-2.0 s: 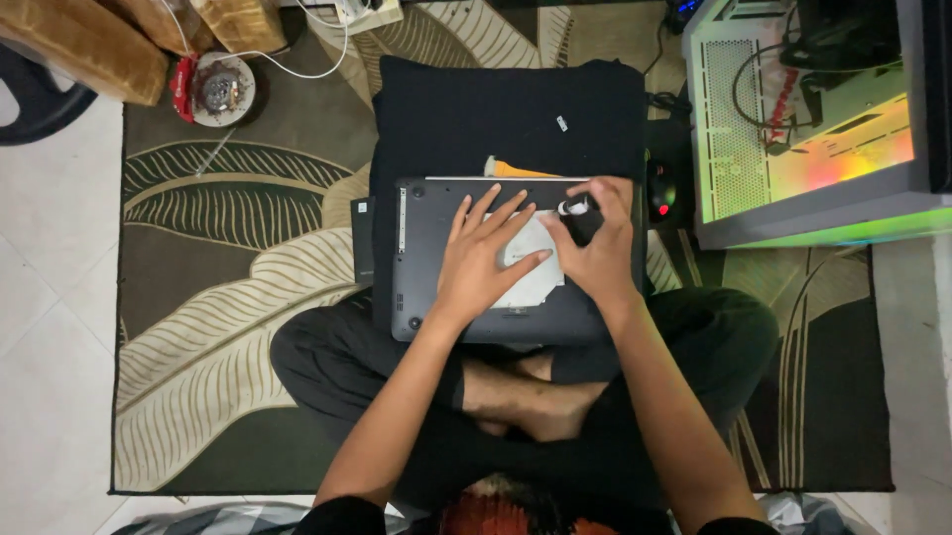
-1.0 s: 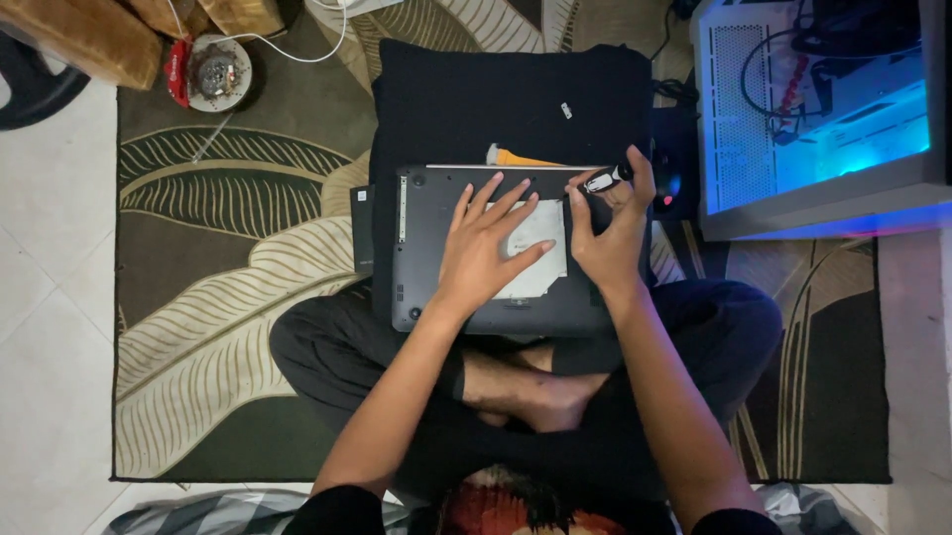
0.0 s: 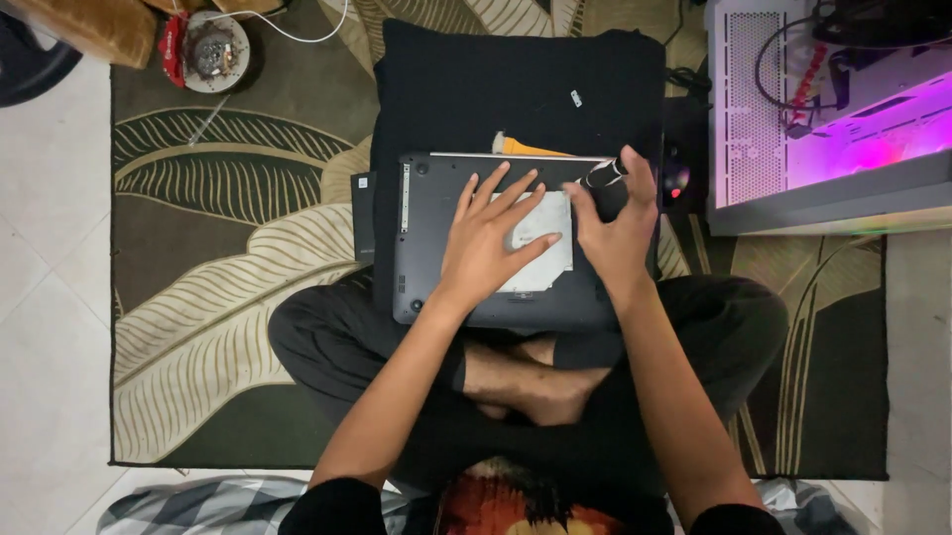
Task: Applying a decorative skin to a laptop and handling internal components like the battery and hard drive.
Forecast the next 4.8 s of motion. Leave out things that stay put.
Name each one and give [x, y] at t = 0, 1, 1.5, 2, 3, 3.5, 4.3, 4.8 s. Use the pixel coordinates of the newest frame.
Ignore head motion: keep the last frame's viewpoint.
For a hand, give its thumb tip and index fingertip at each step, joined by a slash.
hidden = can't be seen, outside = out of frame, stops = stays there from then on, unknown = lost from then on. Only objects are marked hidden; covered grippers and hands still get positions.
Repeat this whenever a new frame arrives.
black and white screwdriver: [601, 174] [600, 170] [608, 170] [599, 171] [600, 172] [597, 176] [613, 171] [632, 165]
left hand: [561, 239]/[545, 191] [559, 239]/[544, 192] [553, 198]/[553, 199] [557, 199]/[556, 198] [552, 205]/[555, 199] [551, 206]/[553, 200] [551, 207]/[553, 201] [566, 202]/[563, 184]
right hand: [569, 186]/[629, 150] [581, 186]/[635, 145] [587, 183]/[645, 144] [579, 188]/[629, 144] [576, 187]/[640, 141] [566, 192]/[636, 147] [594, 184]/[663, 143] [606, 178]/[693, 138]

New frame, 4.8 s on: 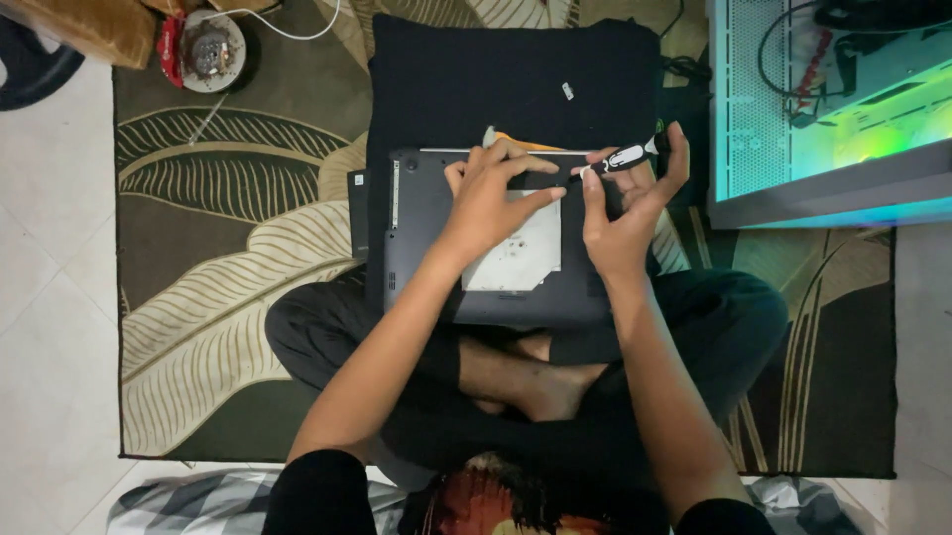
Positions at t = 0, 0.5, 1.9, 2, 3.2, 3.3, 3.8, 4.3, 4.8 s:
black and white screwdriver: [622, 158] [681, 156] [668, 156] [668, 156] [669, 151] [671, 154] [687, 182] [624, 242] [615, 250]
left hand: [556, 195]/[553, 177] [577, 171]/[570, 169] [502, 57]/[487, 64] [506, 58]/[491, 64] [506, 62]/[504, 52] [530, 102]/[531, 82] [548, 238]/[528, 186] [556, 261]/[536, 207] [557, 263]/[534, 209]
right hand: [596, 171]/[683, 128] [640, 167]/[746, 148] [634, 165]/[738, 139] [631, 165]/[737, 140] [634, 163]/[741, 134] [641, 163]/[742, 132] [639, 181]/[749, 168] [597, 247]/[674, 221] [578, 253]/[646, 234]

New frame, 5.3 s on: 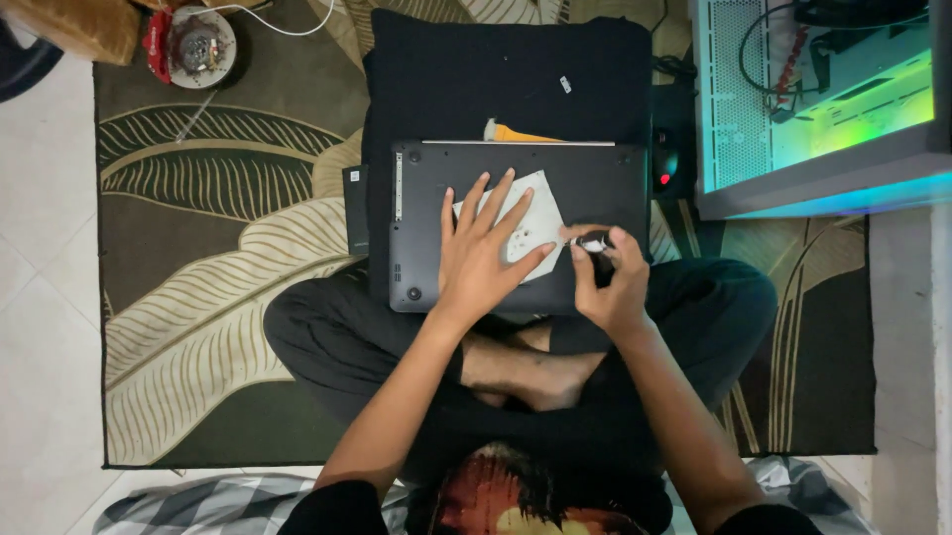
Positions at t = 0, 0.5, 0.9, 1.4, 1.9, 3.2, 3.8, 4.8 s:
black and white screwdriver: [593, 242] [593, 240] [597, 242] [585, 246] [598, 237] [641, 220] [640, 218] [669, 214]
left hand: [553, 245]/[532, 194] [553, 248]/[531, 196] [553, 245]/[531, 194] [553, 245]/[530, 194] [552, 246]/[529, 193] [545, 143]/[544, 139] [507, 48]/[511, 45] [506, 251]/[475, 179]
right hand: [571, 248]/[616, 224] [571, 247]/[618, 222] [582, 247]/[624, 225] [564, 252]/[602, 237] [564, 242]/[635, 213] [616, 224]/[700, 195] [610, 229]/[679, 195] [647, 211]/[671, 180]

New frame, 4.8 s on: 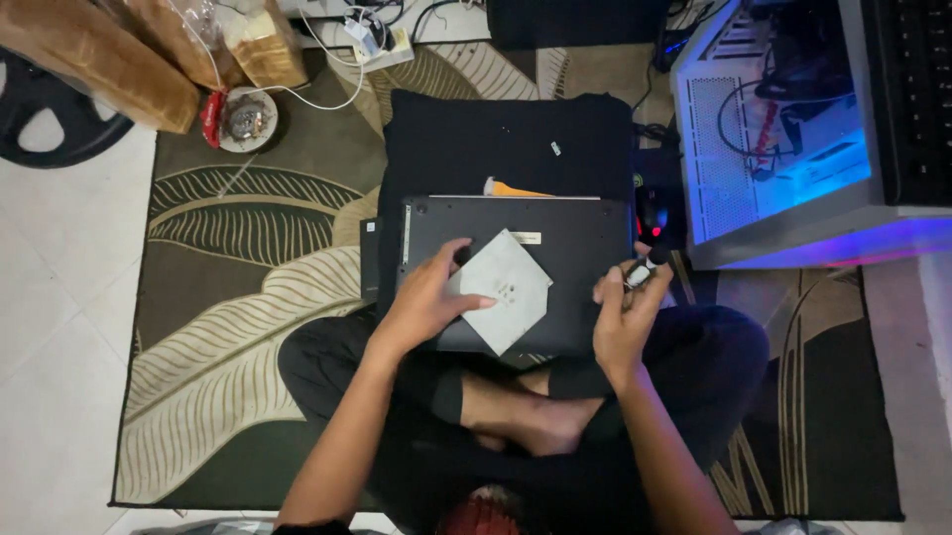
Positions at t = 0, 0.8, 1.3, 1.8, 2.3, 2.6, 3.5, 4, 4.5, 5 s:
black and white screwdriver: [638, 275] [604, 234] [611, 229] [618, 228] [572, 225] [596, 243] [681, 348] [546, 359] [563, 166] [556, 173]
silver metal drive cover: [501, 291] [538, 231] [540, 234] [537, 257] [537, 252] [540, 257] [599, 334] [496, 287] [431, 257] [432, 255]
laptop optical drive: [501, 291] [536, 226] [538, 227] [536, 252] [533, 250] [532, 246] [516, 275] [494, 277] stops
left hand: [494, 307]/[467, 242] [512, 239]/[513, 225] [491, 214]/[519, 214] [481, 223]/[517, 225] [488, 215]/[527, 221] [487, 221]/[525, 226] [492, 273]/[474, 226] [502, 307]/[480, 232] [371, 246]/[432, 213] [373, 242]/[435, 210]
right hand: [619, 272]/[639, 246] [571, 235]/[592, 233] [579, 235]/[601, 234] [580, 223]/[606, 231] [535, 244]/[564, 225] [551, 246]/[583, 235] [652, 349]/[668, 346] [499, 364]/[526, 344] [555, 178]/[562, 144] [541, 188]/[539, 170]

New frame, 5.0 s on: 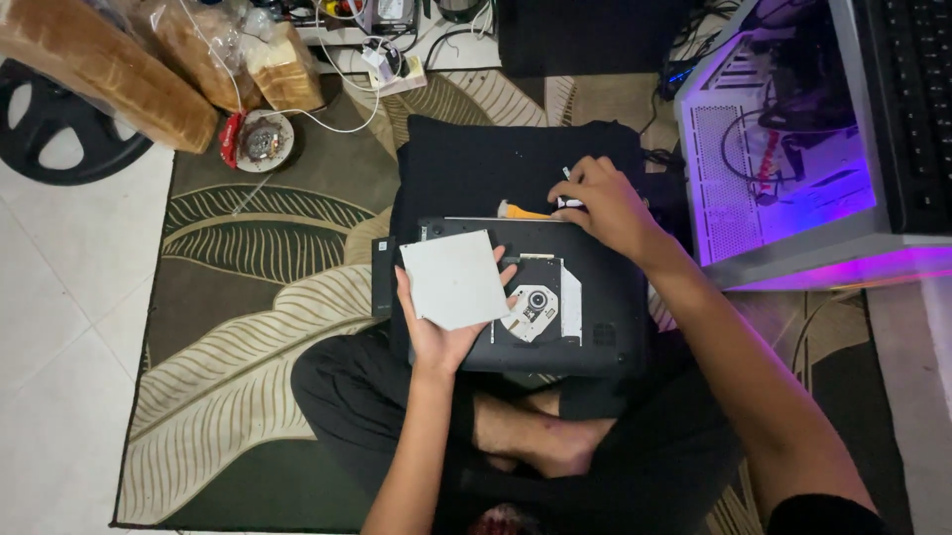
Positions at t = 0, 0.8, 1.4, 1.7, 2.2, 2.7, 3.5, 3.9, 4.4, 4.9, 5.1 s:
black and white screwdriver: [574, 202] hidden hidden [592, 217] stops
silver metal drive cover: [454, 279] [456, 281] [453, 284] [453, 284] [493, 300] [554, 325] [528, 336] [557, 360] [545, 349] [550, 344] [556, 366]
small orange brush: [528, 213] [526, 214] [526, 205] [595, 238] [625, 364] [643, 302] [577, 388] [629, 345] [612, 352] [658, 344] [652, 359]
left hand: [396, 266]/[456, 236] [398, 268]/[457, 236] [394, 273]/[454, 239] [397, 273]/[453, 240] [430, 280]/[499, 243] [506, 297]/[567, 274] [480, 323]/[528, 284] [514, 342]/[560, 317] [498, 328]/[550, 294] [495, 321]/[516, 303] [519, 335]/[518, 305]
right hand: [558, 216]/[557, 199] [538, 217]/[533, 190] [537, 209]/[536, 203] [605, 234]/[605, 228] [625, 370]/[601, 352] [634, 284]/[614, 287] [570, 394]/[561, 401] [614, 340]/[604, 342] [604, 353]/[592, 349] [664, 335]/[628, 331] [660, 353]/[623, 343]

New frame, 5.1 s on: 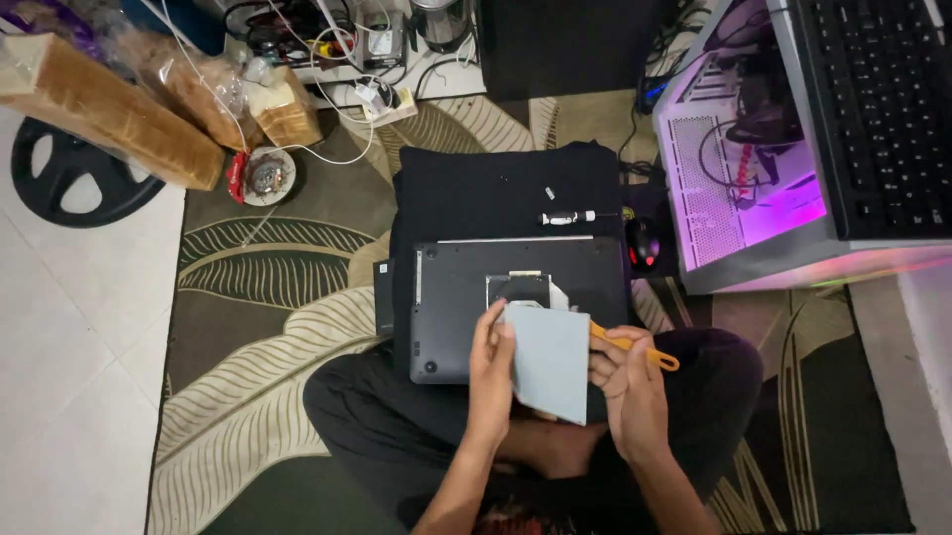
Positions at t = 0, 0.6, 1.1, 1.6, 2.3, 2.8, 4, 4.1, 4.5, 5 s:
silver metal drive cover: [547, 361] [520, 390] [511, 381] [511, 371] [513, 360] [450, 316] [435, 188] stops
laptop optical drive: [525, 299] [525, 299] [525, 299] [525, 299] [525, 299] [525, 299] [525, 299] [525, 299] [489, 299] [482, 289]
small orange brush: [628, 345] [587, 349] [587, 331] [538, 400] [552, 400] [672, 335] [696, 352] [691, 343] [527, 293] [508, 288]
left hand: [509, 333]/[507, 304] [512, 358]/[551, 334] [486, 355]/[537, 341] [465, 337]/[515, 294] [458, 323]/[517, 283] [390, 291]/[442, 245] [508, 268]/[501, 225] [505, 328]/[500, 247] [504, 356]/[478, 262] [504, 358]/[477, 262]
right hand: [646, 341]/[611, 334] [603, 340]/[562, 345] [593, 325]/[569, 327] [537, 402]/[510, 405] [557, 401]/[562, 419] [690, 327]/[659, 324] [699, 346]/[696, 344] [703, 338]/[688, 335] [523, 295]/[525, 292] [487, 291]/[491, 290]

